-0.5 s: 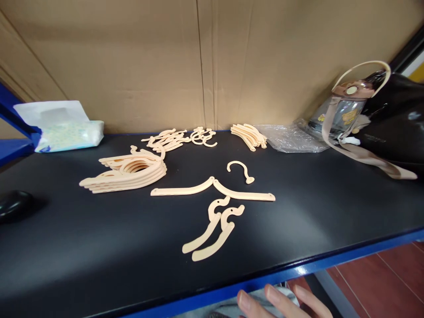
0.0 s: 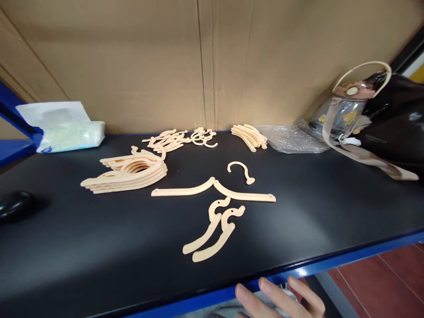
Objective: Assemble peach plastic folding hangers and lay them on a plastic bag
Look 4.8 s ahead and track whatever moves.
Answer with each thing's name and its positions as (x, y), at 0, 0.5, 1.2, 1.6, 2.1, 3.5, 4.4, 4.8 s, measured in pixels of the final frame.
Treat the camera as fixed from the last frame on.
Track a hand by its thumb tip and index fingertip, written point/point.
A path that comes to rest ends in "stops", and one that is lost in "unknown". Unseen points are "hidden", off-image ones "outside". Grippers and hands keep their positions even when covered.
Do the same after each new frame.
peach plastic hanger arm: (185, 192) (185, 192) (187, 192) (192, 186) (192, 189) (187, 191) (190, 187) (192, 186)
peach plastic hanger hook: (244, 167) (244, 167) (244, 168) (233, 160) (226, 161) (219, 163) (215, 165) (210, 165)

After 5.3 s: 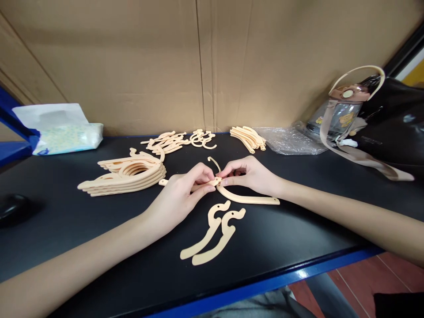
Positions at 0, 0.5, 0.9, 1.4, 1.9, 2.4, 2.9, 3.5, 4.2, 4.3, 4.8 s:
peach plastic hanger arm: (191, 187) (191, 187) (182, 189) (180, 202) (183, 207) (181, 209) (175, 215) (181, 212) (184, 211) (186, 209) (190, 202)
peach plastic hanger arm: (246, 200) (246, 200) (246, 200) (245, 200) (239, 183) (234, 184) (235, 182) (235, 184) (236, 186) (236, 185) (239, 181)
peach plastic hanger hook: (217, 166) (221, 165) (216, 158) (204, 151) (211, 162) (214, 163) (209, 164) (213, 163) (213, 163) (213, 162) (219, 155)
left hand: (216, 186)/(213, 184) (218, 185)/(215, 184) (214, 184)/(212, 176) (209, 180)/(207, 179) (209, 179)/(212, 184) (210, 180)/(215, 183) (211, 183)/(217, 184) (213, 188)/(220, 184) (217, 191)/(222, 190) (217, 191)/(222, 188) (217, 186)/(221, 187)
right hand: (219, 185)/(217, 181) (219, 187)/(217, 181) (220, 186)/(217, 172) (223, 198)/(230, 191) (224, 190)/(227, 189) (218, 195)/(221, 194) (219, 193)/(220, 192) (220, 197)/(222, 197) (220, 198)/(221, 200) (219, 198)/(220, 198) (218, 190)/(221, 190)

